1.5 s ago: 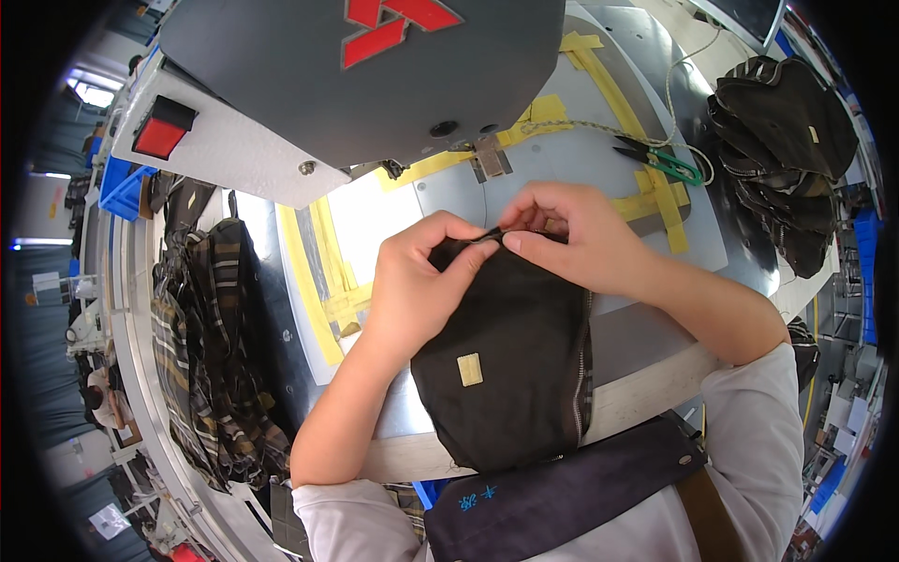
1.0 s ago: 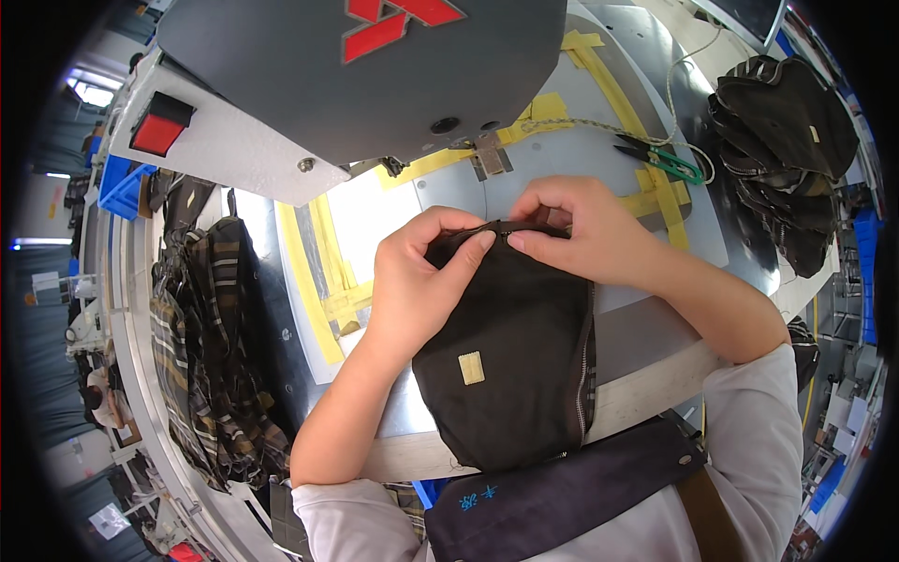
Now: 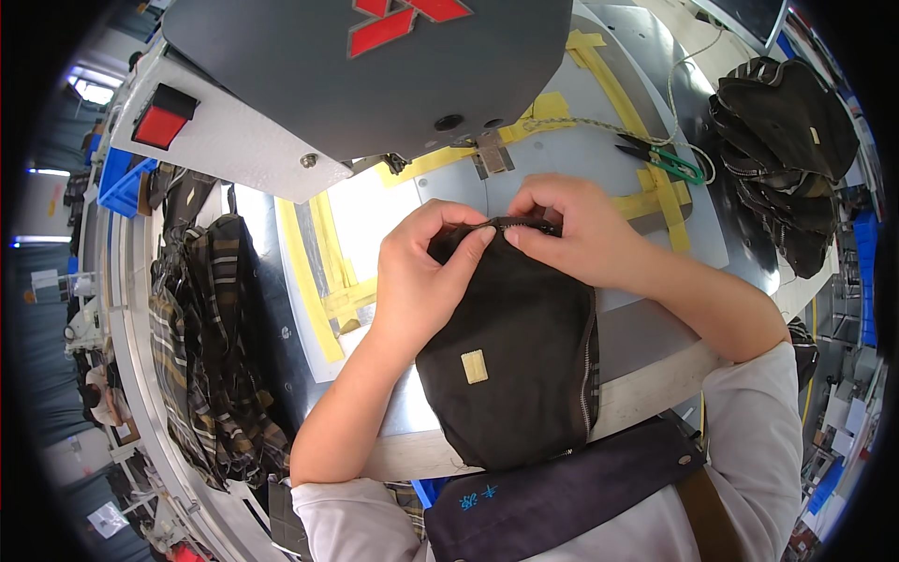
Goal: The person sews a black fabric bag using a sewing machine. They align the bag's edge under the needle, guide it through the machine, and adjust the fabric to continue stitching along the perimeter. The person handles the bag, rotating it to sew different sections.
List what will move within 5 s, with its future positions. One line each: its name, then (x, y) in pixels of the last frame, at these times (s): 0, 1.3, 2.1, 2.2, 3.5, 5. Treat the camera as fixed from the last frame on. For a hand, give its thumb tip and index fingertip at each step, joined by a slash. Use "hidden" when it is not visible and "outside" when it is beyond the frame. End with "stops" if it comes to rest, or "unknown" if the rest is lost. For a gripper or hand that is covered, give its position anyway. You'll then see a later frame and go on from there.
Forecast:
black zippered fabric bag: (510, 347) (521, 293) stops
left hand: (484, 233)/(476, 224) (478, 164)/(458, 159) (476, 156)/(458, 149) (476, 156)/(457, 150) (485, 228)/(479, 181) (484, 224)/(478, 178)
right hand: (512, 237)/(517, 224) (515, 151)/(507, 140) (520, 180)/(496, 172) (521, 181)/(497, 172) (517, 158)/(516, 149) (516, 163)/(500, 158)

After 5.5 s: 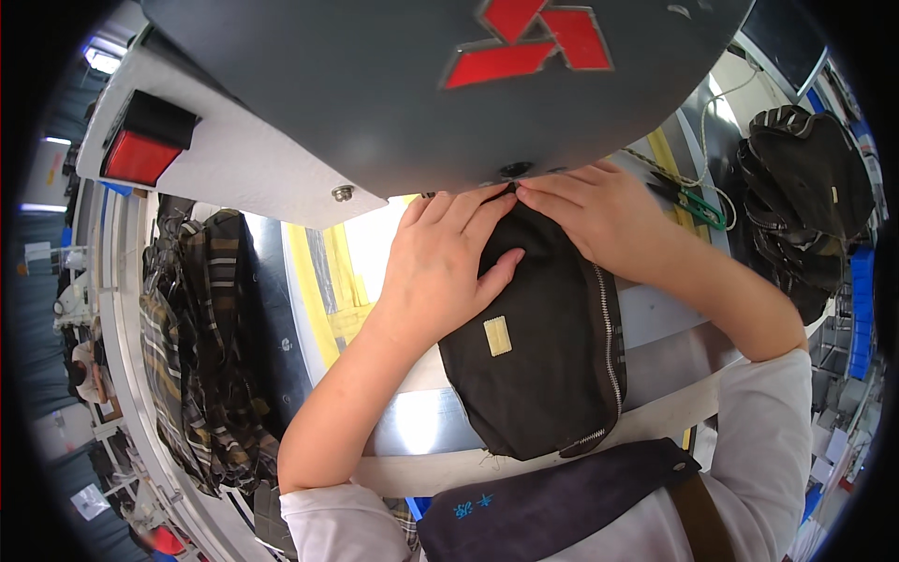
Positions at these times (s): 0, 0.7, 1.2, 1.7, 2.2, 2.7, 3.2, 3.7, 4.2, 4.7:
black zippered fabric bag: (534, 330) (532, 328) (530, 326) (534, 315) (535, 314) (542, 325) (542, 321) (537, 310) (539, 312) (525, 321)
left hand: (504, 254)/(509, 199) (499, 259)/(501, 200) (496, 255)/(499, 197) (494, 237)/(491, 188) (493, 238)/(493, 188) (507, 254)/(503, 203) unknown
right hand: (557, 218)/(531, 191) (563, 226)/(531, 192) (561, 220)/(530, 191) (560, 197)/(530, 172) (561, 201)/(533, 174) (571, 219)/(539, 191) (568, 214)/(536, 187) (562, 200)/(533, 175) (566, 199)/(534, 174) (548, 196)/(543, 185)

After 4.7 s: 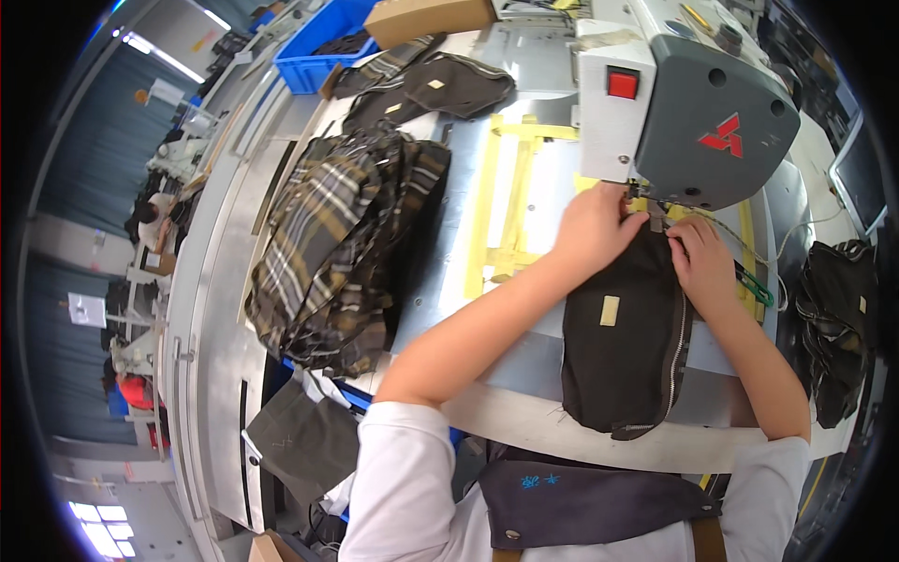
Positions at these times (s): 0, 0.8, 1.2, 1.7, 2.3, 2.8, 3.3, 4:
black zippered fabric bag: (627, 329) (614, 387) (612, 385) (615, 385) (616, 378) (614, 372) (624, 364) (623, 364)
green thread snips: (751, 285) (743, 268) (709, 272) (702, 270) (737, 254) stops
left hand: (639, 225)/(629, 213) (654, 307)/(652, 290) (655, 309)/(649, 297) (657, 314)/(653, 303) (663, 302)/(661, 288) (660, 298)/(655, 278) (645, 299)/(645, 287) (644, 291)/(637, 285)
right hand: (673, 245)/(673, 235) (755, 283)/(755, 266) (703, 276)/(716, 261) (693, 276)/(704, 266) (730, 256)/(741, 250) (683, 296)/(684, 288) (670, 298)/(669, 291) (668, 288)/(666, 285)

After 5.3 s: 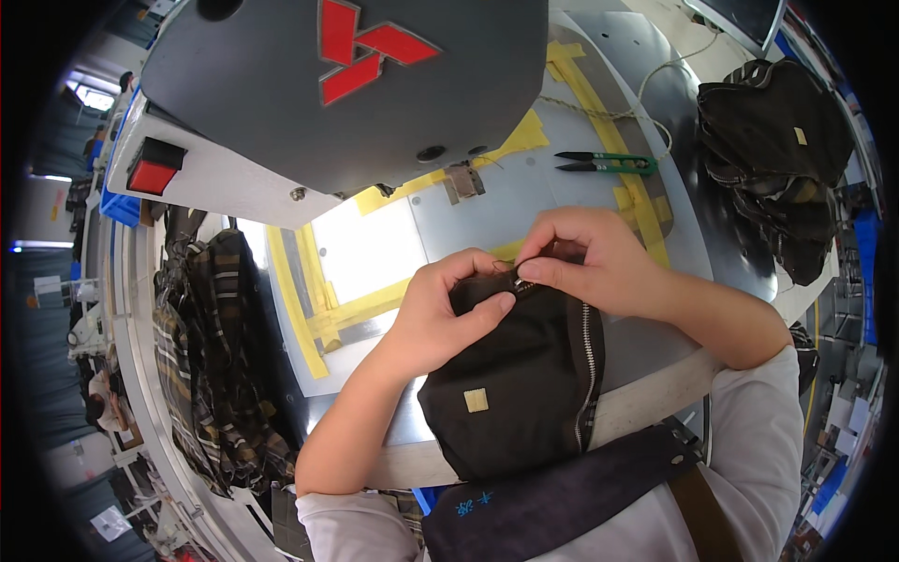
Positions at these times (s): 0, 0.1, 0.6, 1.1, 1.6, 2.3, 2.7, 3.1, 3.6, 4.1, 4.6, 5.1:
black zippered fabric bag: (515, 377) (515, 377) (511, 373) (512, 372) (507, 347) (494, 344) (531, 352) (538, 352) (528, 357) (527, 360) (526, 362) (529, 354)
left hand: (506, 303)/(503, 283) (506, 303)/(503, 284) (494, 280)/(489, 268) (490, 275)/(479, 265) (406, 257)/(390, 261) (449, 312)/(437, 281) (472, 249)/(460, 219) (479, 261)/(474, 246) (475, 251)/(472, 246) (470, 256)/(471, 253) (463, 258)/(462, 253) (467, 258)/(459, 248)
right hand: (522, 275)/(523, 265) (522, 276)/(521, 267) (526, 277)/(527, 263) (524, 271)/(525, 254) (518, 311)/(496, 243) (535, 278)/(521, 242) (498, 256)/(492, 224) (498, 224)/(494, 217) (491, 237)/(485, 229) (501, 256)/(493, 241) (520, 270)/(506, 260) (517, 254)/(514, 246)

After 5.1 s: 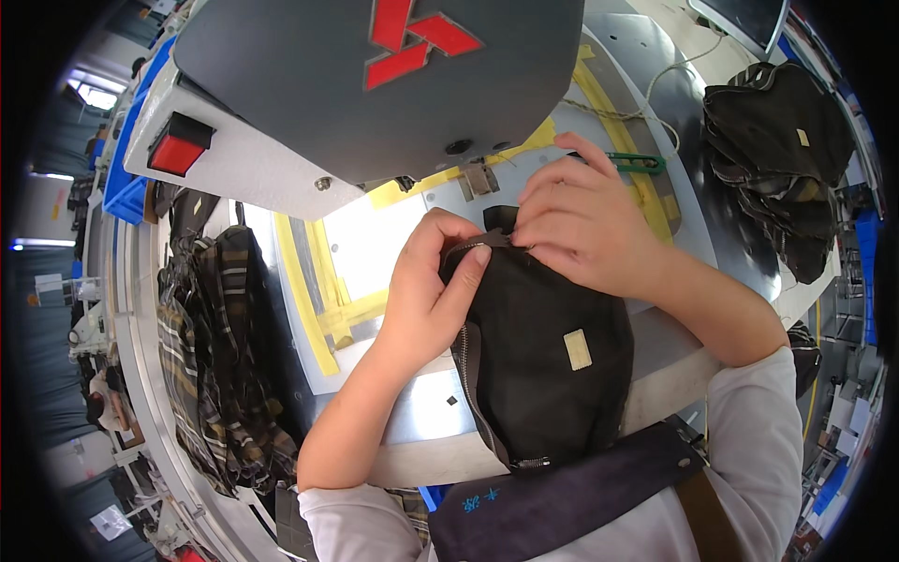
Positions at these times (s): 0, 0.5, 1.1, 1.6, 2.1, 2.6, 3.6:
left hand: (481, 255)/(473, 245) (487, 269)/(494, 252) (491, 268)/(491, 251) (484, 265)/(476, 264) (493, 270)/(489, 252) (503, 259)/(484, 252) (500, 265)/(484, 262)
right hand: (531, 251)/(529, 242) (517, 268)/(523, 249) (512, 258)/(516, 248) (530, 277)/(523, 272) (520, 273)/(517, 262) (510, 250)/(513, 231) (514, 257)/(517, 240)

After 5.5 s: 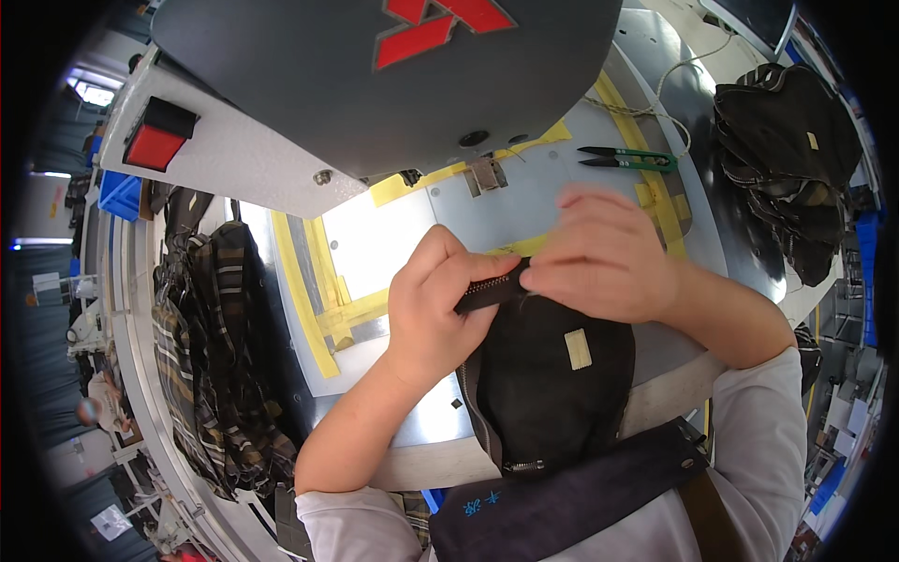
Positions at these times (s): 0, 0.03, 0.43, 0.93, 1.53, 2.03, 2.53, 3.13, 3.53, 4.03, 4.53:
black zippered fabric bag: (546, 365) (547, 365) (543, 363) (541, 360) (539, 337) (542, 308) stops
left hand: (504, 278)/(504, 261) (505, 278)/(501, 260) (513, 276)/(487, 276) (502, 259)/(491, 265) (461, 202)/(453, 205) (461, 171)/(449, 169) (458, 189)/(456, 178) (447, 199)/(456, 190) (448, 215)/(478, 190) (448, 211)/(478, 191) (462, 222)/(484, 192)
right hand: (539, 277)/(543, 274) (535, 271)/(538, 264) (519, 253)/(522, 242) (518, 246)/(526, 239) (496, 191)/(511, 182) (497, 162)/(508, 153) (498, 171)/(510, 157) stops

